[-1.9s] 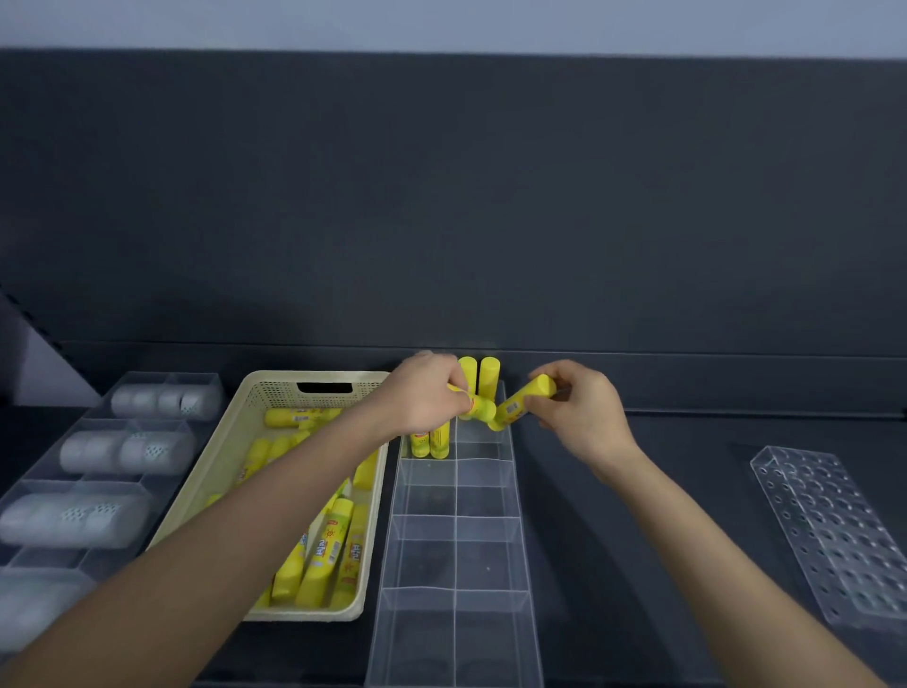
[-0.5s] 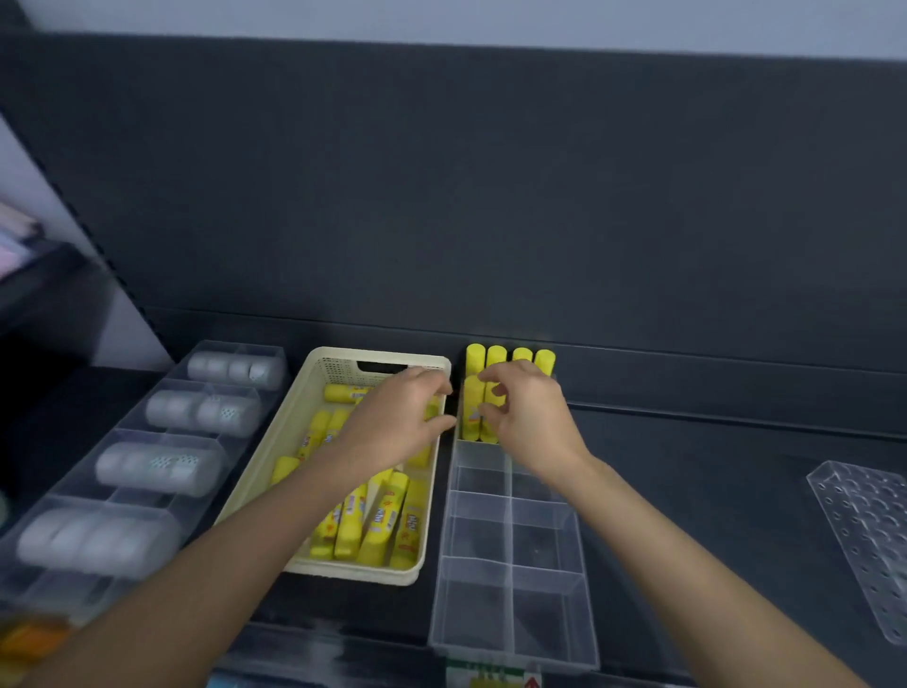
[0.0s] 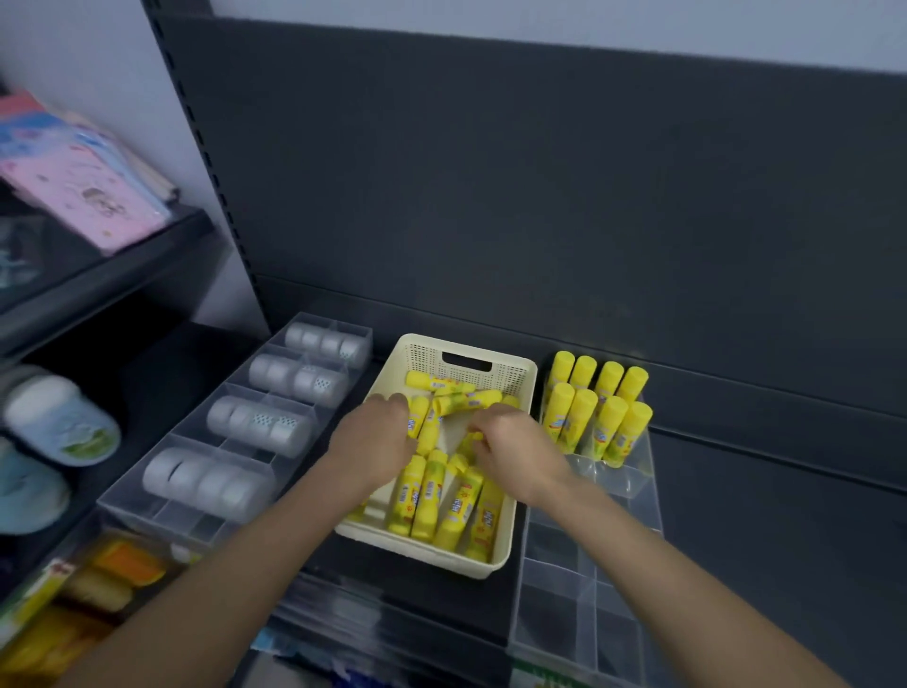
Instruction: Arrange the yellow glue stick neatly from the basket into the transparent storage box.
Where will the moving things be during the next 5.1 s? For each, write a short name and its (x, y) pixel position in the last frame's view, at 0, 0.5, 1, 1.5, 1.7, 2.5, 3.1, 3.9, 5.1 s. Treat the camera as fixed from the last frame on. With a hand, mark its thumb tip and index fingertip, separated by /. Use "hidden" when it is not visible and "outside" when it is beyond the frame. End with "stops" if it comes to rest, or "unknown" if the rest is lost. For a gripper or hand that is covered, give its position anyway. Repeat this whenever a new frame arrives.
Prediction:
pair of yellow glue sticks: (418, 495) (417, 502) (411, 495) (376, 425) (367, 424) (378, 425) (551, 415) (575, 459) (565, 457)
yellow glue stick: hidden hidden hidden hidden hidden (455, 424) (602, 414) (635, 452) (607, 471)
yellow glue stick: hidden hidden hidden hidden hidden (472, 447) (635, 443) (677, 477) (655, 467)
left hand: (412, 431)/(393, 416) (443, 487)/(403, 433) (442, 488)/(418, 465) (391, 422)/(379, 398) (386, 419)/(370, 399) (399, 409)/(385, 370) (571, 389)/(579, 369) (594, 449)/(602, 430) (521, 435)/(523, 408)
right hand: (484, 440)/(475, 436) (487, 448)/(470, 445) (486, 444)/(467, 441) (455, 503)/(407, 501) (451, 500)/(403, 496) (442, 433)/(438, 419) (604, 387)/(586, 391) (633, 428)/(627, 427) (610, 457)/(611, 431)

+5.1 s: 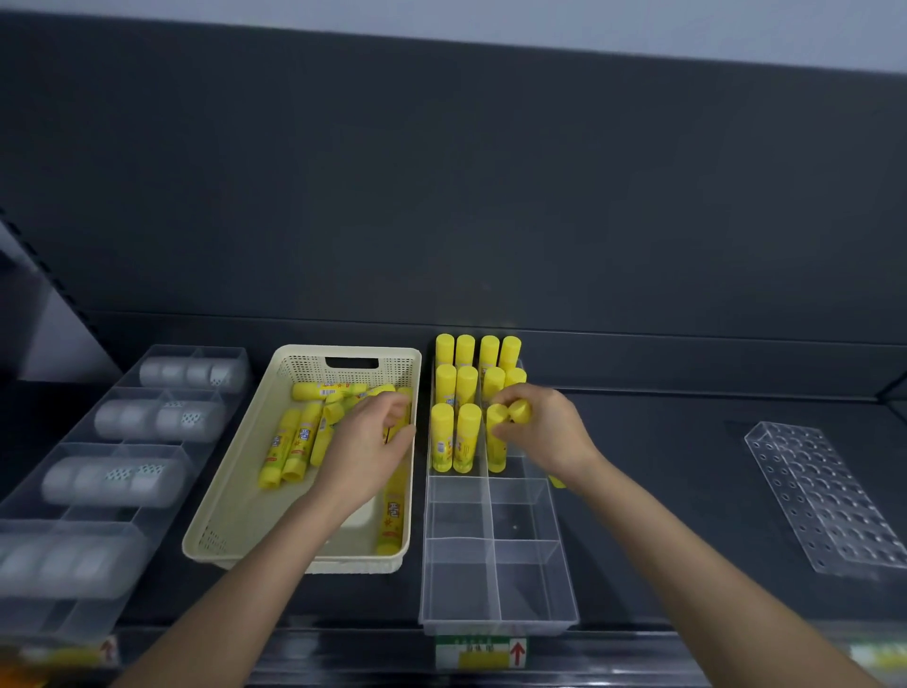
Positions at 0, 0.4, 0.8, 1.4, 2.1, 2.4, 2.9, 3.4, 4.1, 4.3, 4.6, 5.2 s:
yellow glue stick: (527, 423) (543, 419) (520, 440) (516, 426) stops
yellow glue stick: hidden hidden hidden hidden hidden hidden (361, 397) (458, 441) (453, 471) (456, 479) (453, 489) (440, 493)
yellow glue stick: (279, 448) (279, 448) (279, 448) hidden hidden (312, 410) (319, 419) (335, 432) (359, 442) (358, 443) (365, 444) (412, 421)
yellow glue stick: (302, 441) (302, 441) (302, 441) hidden hidden (332, 414) (346, 430) (362, 436) (386, 443) (384, 447) (388, 453) (429, 449)
left hand: (410, 423)/(409, 396) (397, 472)/(401, 458) (398, 475)/(408, 460) (333, 439)/(334, 419) (349, 445)/(305, 388) (347, 444)/(322, 421) (374, 457)/(344, 409) (373, 427)/(381, 416) (398, 441)/(400, 424) (396, 438)/(400, 425) (400, 441)/(405, 429) (440, 442)/(444, 421)
right hand: (493, 424)/(491, 399) (525, 400)/(517, 374) (516, 437)/(504, 411) (427, 418)/(414, 393) (399, 480)/(361, 461) (393, 453)/(364, 443) (344, 391)/(358, 405) (435, 391)/(442, 409) (448, 476)/(446, 461) (453, 481)/(452, 460) (453, 487)/(443, 466) (444, 416)/(446, 406)

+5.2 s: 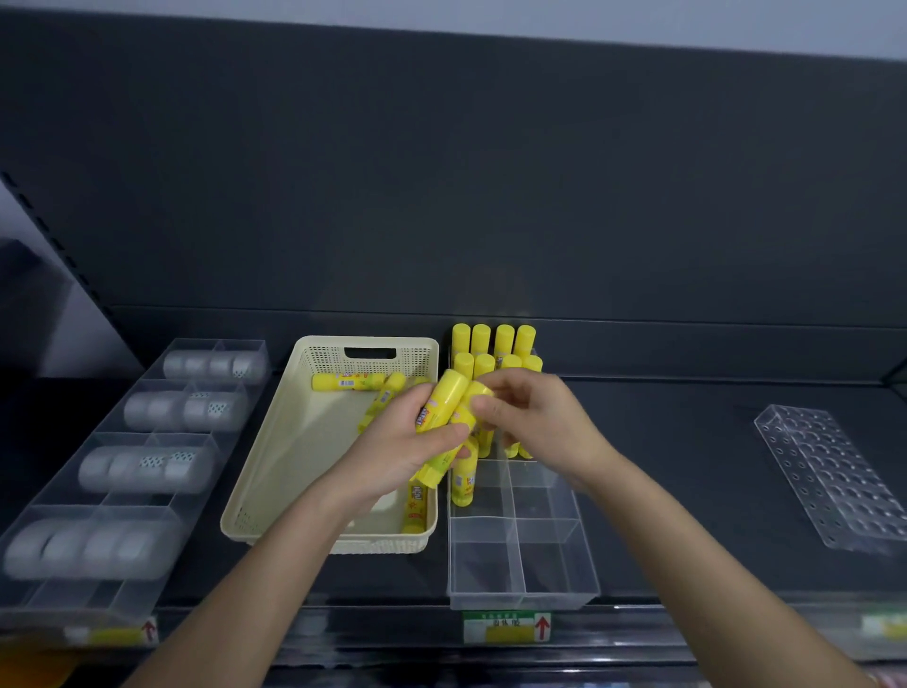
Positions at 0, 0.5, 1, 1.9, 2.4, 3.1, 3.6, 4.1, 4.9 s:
yellow glue stick: (439, 404) (492, 413) (495, 441) (487, 470) stops
yellow glue stick: (453, 433) (536, 432) (524, 469) (518, 475) stops
yellow glue stick: hidden hidden hidden hidden hidden (313, 362) (252, 375) (269, 372) (304, 364)
yellow glue stick: hidden hidden hidden hidden hidden (328, 383) (272, 395) (289, 394) (287, 382)
left hand: (467, 424)/(469, 405) (511, 396)/(517, 393) (506, 445)/(503, 430) (429, 425)/(421, 407) (400, 431)/(370, 400) (319, 400)/(299, 390) (277, 409)/(257, 403) (290, 403)/(264, 389) (304, 400)/(282, 417)
right hand: (470, 399)/(470, 390) (535, 392)/(538, 389) (533, 456)/(520, 437) (498, 407)/(496, 392) (443, 380)/(431, 378) (384, 386)/(387, 388) (381, 405)/(385, 397) (376, 358)/(372, 356) (344, 366)/(347, 364)

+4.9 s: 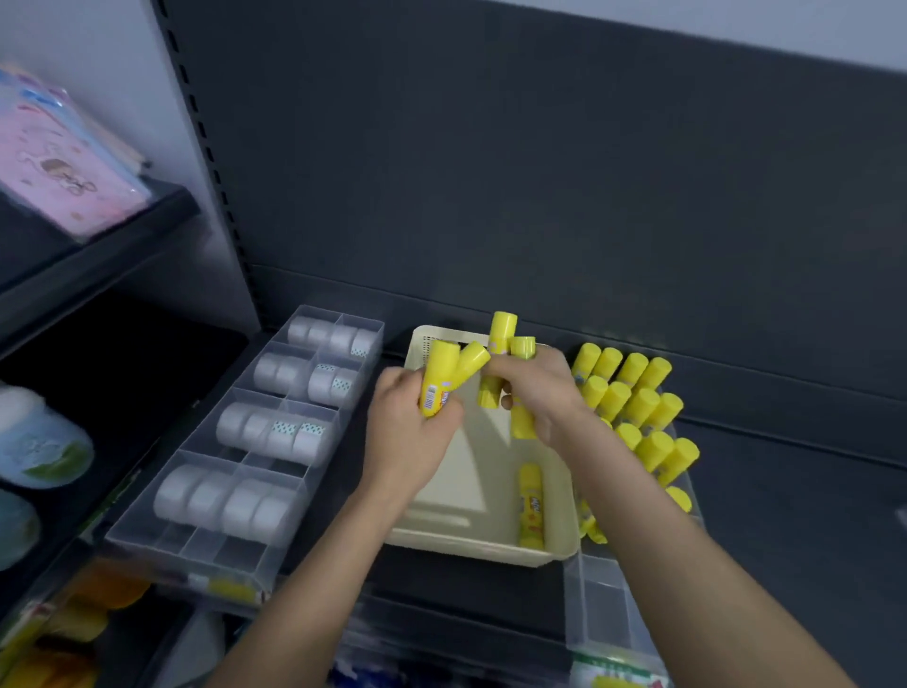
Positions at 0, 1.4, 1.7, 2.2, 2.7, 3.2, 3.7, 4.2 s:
yellow glue stick: (496, 359) (698, 536) (698, 524) stops
yellow glue stick: (465, 366) (655, 536) (658, 564) (634, 588) (623, 597) (618, 593) stops
yellow glue stick: (523, 387) (757, 519) (826, 585) (748, 589) (707, 584) (660, 599) (644, 608) (644, 608)
yellow glue stick: (438, 379) (597, 507) (593, 515) (582, 521) (604, 533) (586, 530) (522, 465) (437, 454)
left hand: (449, 400)/(433, 415) (664, 519)/(650, 497) (658, 547)/(648, 516) (637, 532)/(633, 506) (632, 565)/(623, 533) (620, 567)/(599, 542) (533, 469)/(536, 466) (435, 468)/(433, 450)
right hand: (486, 371)/(492, 370) (718, 534)/(713, 516) (768, 543)/(777, 519) (713, 556)/(720, 530) (717, 586)/(702, 566) (653, 592)/(647, 564) (674, 517)/(651, 475) (515, 483)/(506, 471)

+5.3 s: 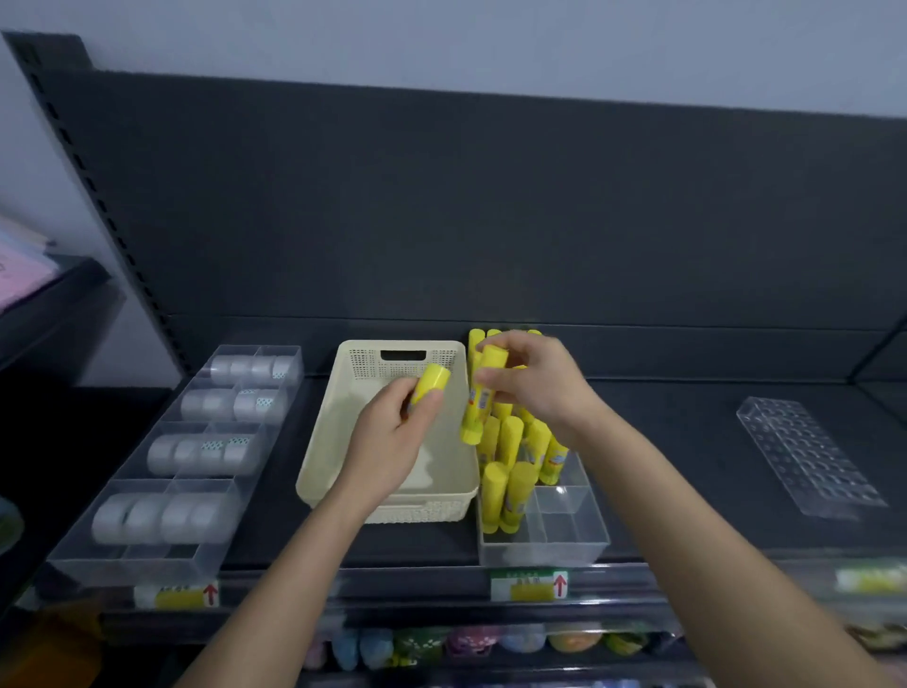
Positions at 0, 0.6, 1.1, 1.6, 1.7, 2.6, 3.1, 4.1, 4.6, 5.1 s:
cream plastic basket: (393, 428) (393, 428) (393, 428) (393, 428) (393, 428) (368, 434) (372, 338) (906, 404) outside outside
yellow glue stick: (429, 386) (567, 470) (553, 497) (550, 491) (550, 491) (550, 491) (550, 491) (550, 491) hidden hidden
yellow glue stick: (482, 396) (596, 468) (577, 497) (573, 494) (573, 494) (573, 494) (573, 494) (573, 494) hidden hidden
left hand: (437, 389)/(431, 414) (576, 469)/(572, 447) (565, 491)/(569, 463) (514, 445)/(516, 409) (465, 432)/(466, 402) (295, 442)/(305, 461) (282, 358)/(302, 377) (788, 380)/(845, 390) outside outside
right hand: (473, 374)/(474, 353) (588, 461)/(590, 438) (580, 493)/(568, 472) (549, 432)/(544, 400) (516, 419)/(511, 394) (425, 443)/(437, 425) (454, 372)/(451, 342) outside outside outside

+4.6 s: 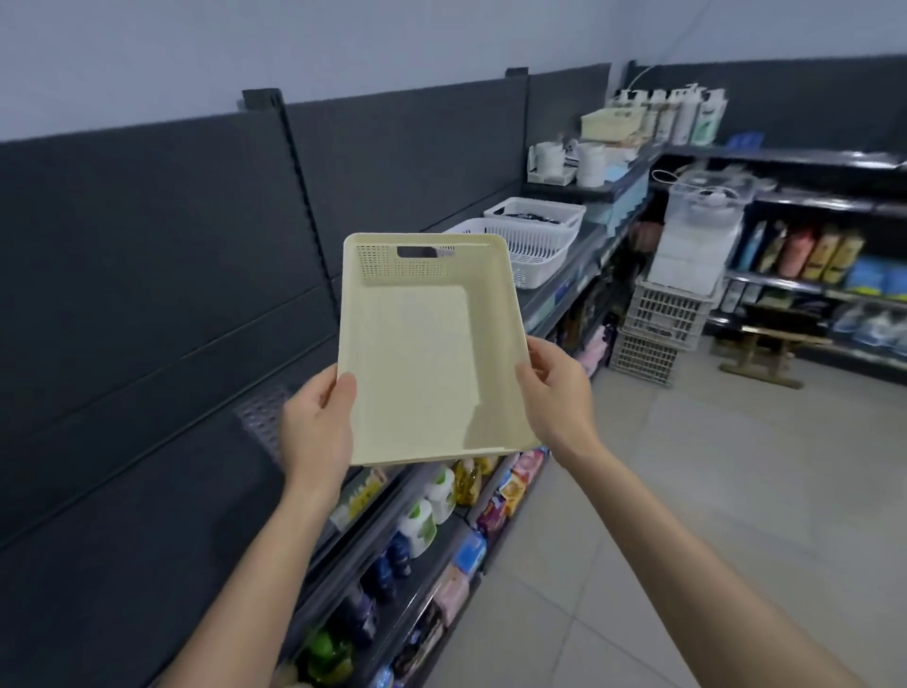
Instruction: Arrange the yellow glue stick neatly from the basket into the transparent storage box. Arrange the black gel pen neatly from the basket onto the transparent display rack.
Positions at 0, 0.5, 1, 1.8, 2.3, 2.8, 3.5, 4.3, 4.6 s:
cream plastic basket: (432, 350) (501, 267) (535, 234) (540, 186) (511, 231) stops
white basket of black gel pens: (536, 217) (536, 217) (536, 217) (536, 217) (536, 217) (536, 217) (540, 218) (541, 187) (530, 173)
left hand: (349, 376)/(378, 373) (444, 279)/(462, 274) (491, 246)/(504, 240) (514, 207)/(512, 199) (484, 250)/(484, 250) (497, 211)/(484, 205) (528, 218)/(518, 220) (531, 191)/(534, 184) (524, 180)/(527, 170)
right hand: (524, 361)/(501, 352) (569, 282)/(554, 270) (588, 241)/(576, 235) (571, 184)/(560, 179) (535, 217)/(527, 223) (531, 205)/(531, 209) (550, 202)/(549, 205) (551, 175)/(550, 178) (543, 161)/(539, 167)

